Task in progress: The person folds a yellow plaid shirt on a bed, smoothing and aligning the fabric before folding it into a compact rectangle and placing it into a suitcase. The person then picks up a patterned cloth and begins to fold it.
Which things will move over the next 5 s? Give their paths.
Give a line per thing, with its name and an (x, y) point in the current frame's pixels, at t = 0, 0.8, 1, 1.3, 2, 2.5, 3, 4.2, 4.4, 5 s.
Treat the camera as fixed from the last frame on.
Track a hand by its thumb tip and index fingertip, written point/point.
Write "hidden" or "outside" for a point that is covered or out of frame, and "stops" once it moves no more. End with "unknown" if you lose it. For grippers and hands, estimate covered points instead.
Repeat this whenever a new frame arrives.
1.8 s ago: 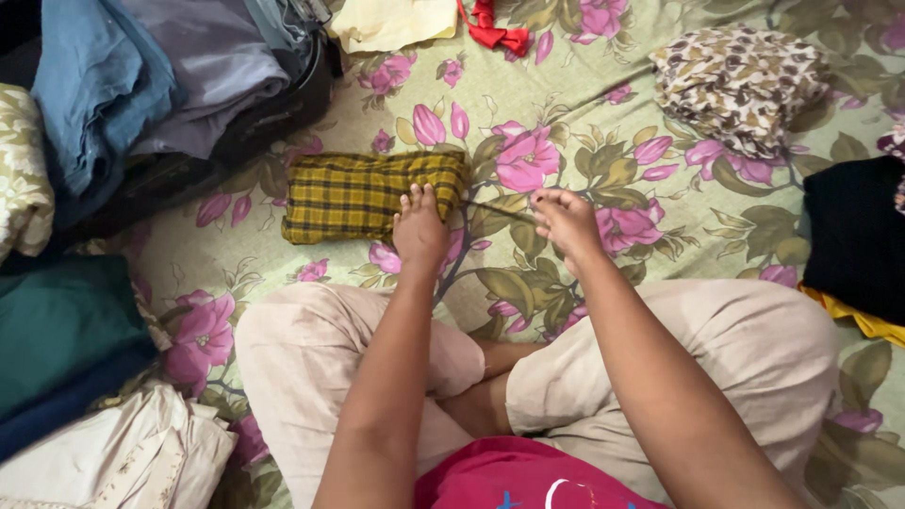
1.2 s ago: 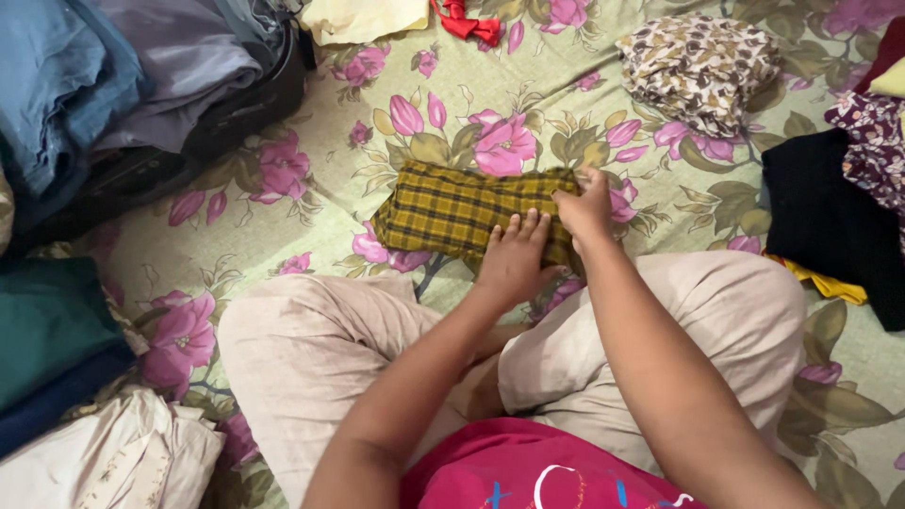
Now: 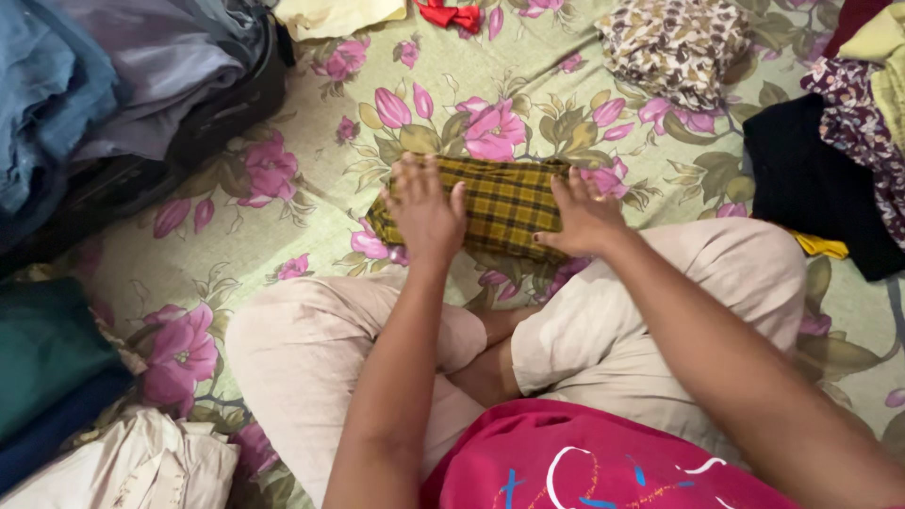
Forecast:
left hand: (458, 183)/(426, 155) (439, 183)/(397, 170) (493, 181)/(464, 152) (521, 202)/(501, 175) (506, 193)/(500, 172) (527, 219)/(522, 186) (469, 205)/(443, 168) (546, 242)/(526, 197) (567, 267)/(545, 210) (573, 265)/(543, 198)
right hand: (539, 240)/(558, 177) (539, 253)/(552, 174) (533, 250)/(546, 173) (535, 252)/(543, 177) (533, 252)/(540, 176) (536, 253)/(541, 177) (535, 251)/(543, 172) (548, 245)/(557, 174) (557, 239)/(582, 169) (562, 245)/(568, 163)

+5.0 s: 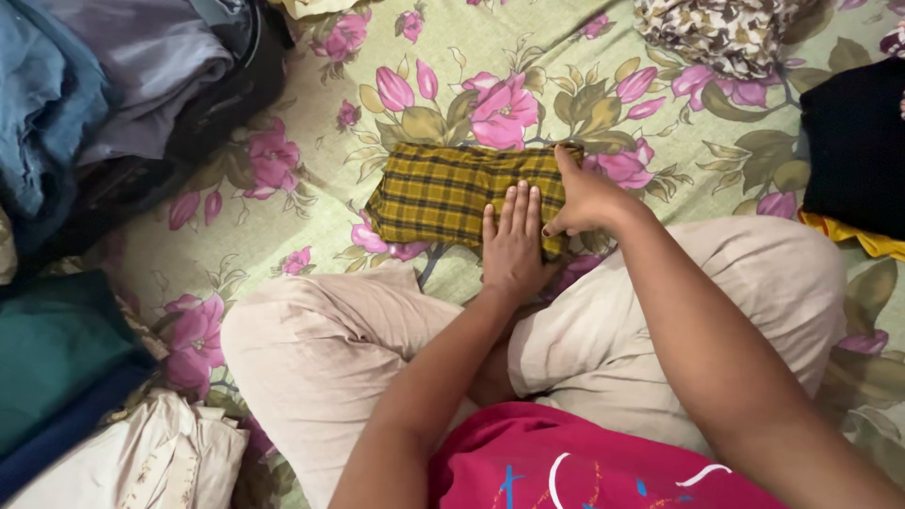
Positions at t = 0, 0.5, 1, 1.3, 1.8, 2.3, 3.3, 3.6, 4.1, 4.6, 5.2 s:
yellow plaid shirt: (477, 198) (475, 194) (474, 194) (476, 196) (474, 196) (471, 193) (451, 200) (442, 204) (451, 195) (462, 188) (462, 190)
left hand: (565, 259)/(532, 187) (526, 230)/(518, 185) (491, 217)/(479, 176) (493, 223)/(479, 180) (493, 220)/(482, 175) (564, 256)/(544, 190) (349, 203)/(365, 188) (389, 156)/(391, 145) (416, 190)/(386, 158) (471, 177)/(463, 148) (446, 180)/(415, 146)
right hand: (552, 238)/(565, 146) (536, 193)/(508, 163) (517, 176)/(515, 140) (480, 176)/(488, 154) (487, 152)/(493, 149) (600, 73)/(597, 72) (557, 164)/(576, 118) (504, 209)/(504, 160) (548, 205)/(533, 177) (470, 178)/(464, 144) (477, 201)/(494, 153)

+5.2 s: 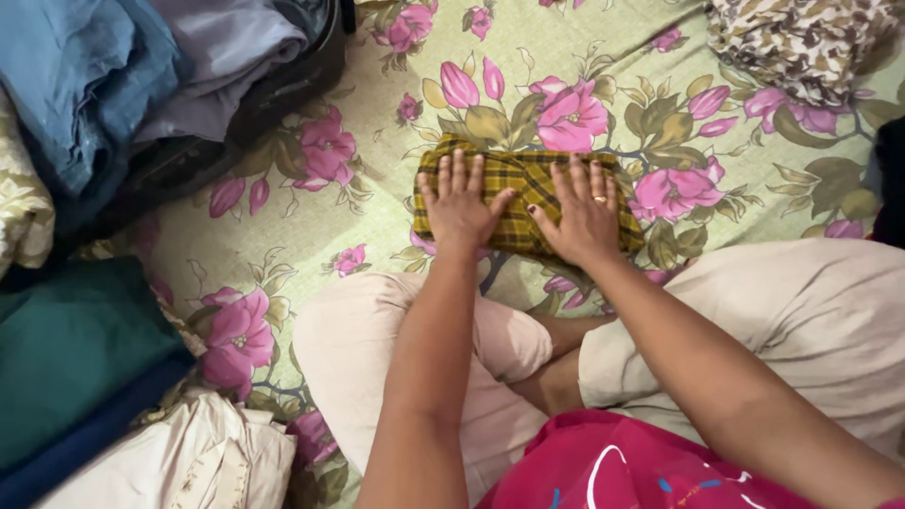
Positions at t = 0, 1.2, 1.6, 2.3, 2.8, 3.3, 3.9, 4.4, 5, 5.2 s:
yellow plaid shirt: (523, 198) (522, 196) (520, 198) (519, 200) (521, 191) (525, 192) (536, 191) (447, 59) (540, 207) (538, 195)
left hand: (511, 187)/(478, 152) (531, 199)/(508, 153) (499, 202)/(461, 169) (474, 180)/(439, 159) (538, 199)/(518, 163) (444, 176)/(415, 180) (475, 188)/(447, 157) (446, 116)/(424, 20) (592, 258)/(593, 202) (577, 243)/(582, 188)
right hand: (537, 210)/(557, 163) (530, 236)/(550, 175) (564, 215)/(605, 176) (567, 205)/(609, 168) (534, 231)/(549, 177) (523, 248)/(535, 184) (536, 262)/(541, 191) (652, 179)/(684, 107) (641, 169)/(651, 153) (664, 161)/(649, 157)

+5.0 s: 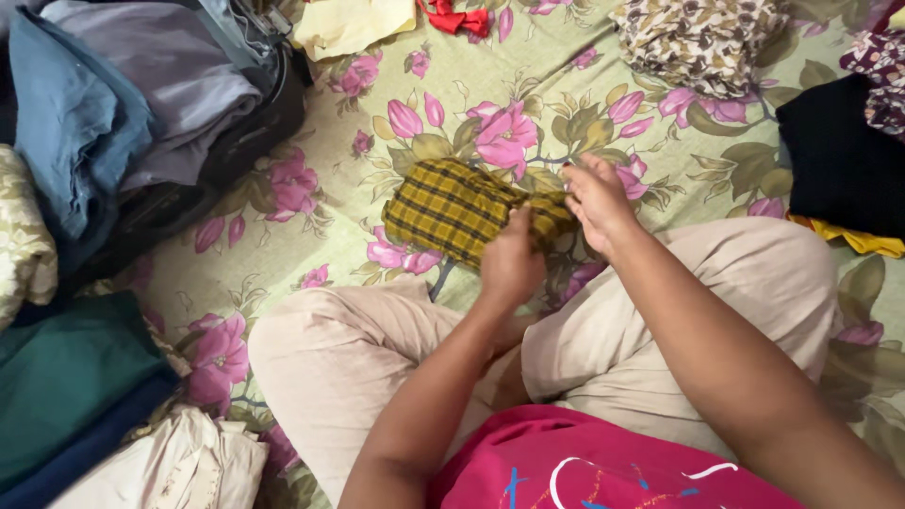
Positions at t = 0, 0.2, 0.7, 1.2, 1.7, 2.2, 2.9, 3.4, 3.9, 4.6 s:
yellow plaid shirt: (478, 212) (466, 200) (534, 220) (501, 192) (485, 211) (495, 222) (538, 258) (522, 236) (485, 198) (438, 135)
left hand: (531, 255)/(524, 203) (506, 240)/(504, 190) (549, 299)/(561, 248) (487, 214)/(420, 164) (446, 201)/(437, 169) (474, 223)/(443, 190) (504, 216)/(567, 232) (475, 217)/(522, 218) (467, 204)/(460, 185) (431, 147)/(434, 137)
right hand: (567, 170)/(580, 155) (586, 161)/(578, 159) (537, 203)/(513, 215) (544, 183)/(519, 185) (509, 235)/(522, 140) (518, 238)/(512, 151) (586, 184)/(536, 161) (566, 163)/(552, 139) (551, 178)/(517, 181) (515, 157)/(491, 152)

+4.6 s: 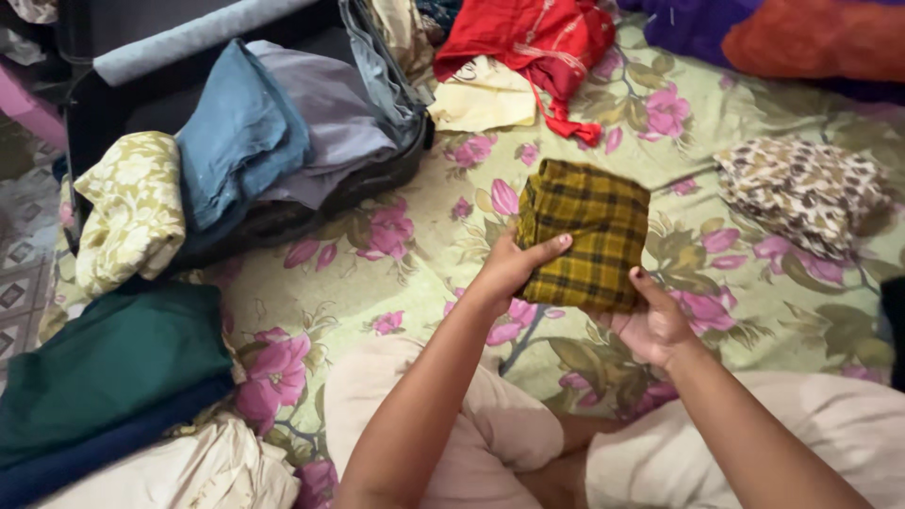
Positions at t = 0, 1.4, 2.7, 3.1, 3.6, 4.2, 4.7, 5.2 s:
yellow plaid shirt: (583, 236) (403, 115) (374, 105) stops
cream and brown leaf-patterned top: (802, 192) (802, 192) (802, 192) (802, 192) (650, 255) (683, 343) (557, 205) (559, 253)
left hand: (563, 242)/(558, 231) (449, 174)/(424, 166) (529, 231)/(525, 227) (530, 251)/(526, 247) (621, 271)/(597, 228) (627, 308)/(618, 245) (439, 196)/(413, 184) (472, 223)/(469, 221)
right hand: (636, 269)/(603, 256) (403, 133)/(427, 90) (772, 250)/(800, 222) (844, 233)/(855, 228) (666, 233)/(661, 232) (750, 303)/(723, 301) (857, 207)/(887, 173) (752, 329)/(741, 289)

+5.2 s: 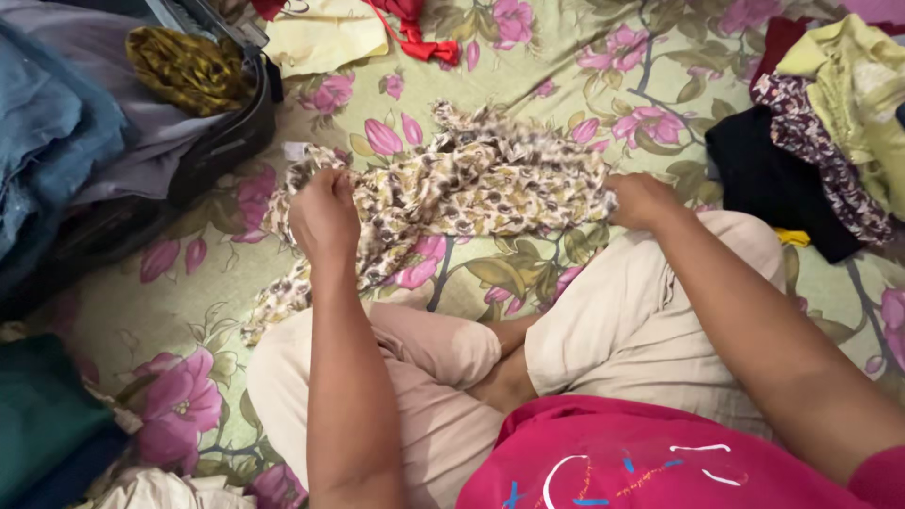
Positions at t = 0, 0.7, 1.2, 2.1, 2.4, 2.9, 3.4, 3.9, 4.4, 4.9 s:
cream and brown leaf-patterned top: (445, 191) (442, 190) (450, 231) (438, 235) (413, 215) (467, 263) outside (474, 128) (470, 132) (447, 191)
left hand: (344, 176)/(341, 174) (420, 227)/(412, 214) (533, 312)/(545, 281) (298, 210)/(304, 203) (273, 183)/(308, 165) (322, 199)/(322, 185) unknown
right hand: (618, 211)/(603, 180) (523, 236)/(514, 197) (532, 246)/(520, 230) (518, 302)/(515, 286) (572, 217)/(567, 199) (631, 195)/(595, 180) outside (611, 206)/(609, 202) (581, 213)/(575, 204) (547, 316)/(557, 301)

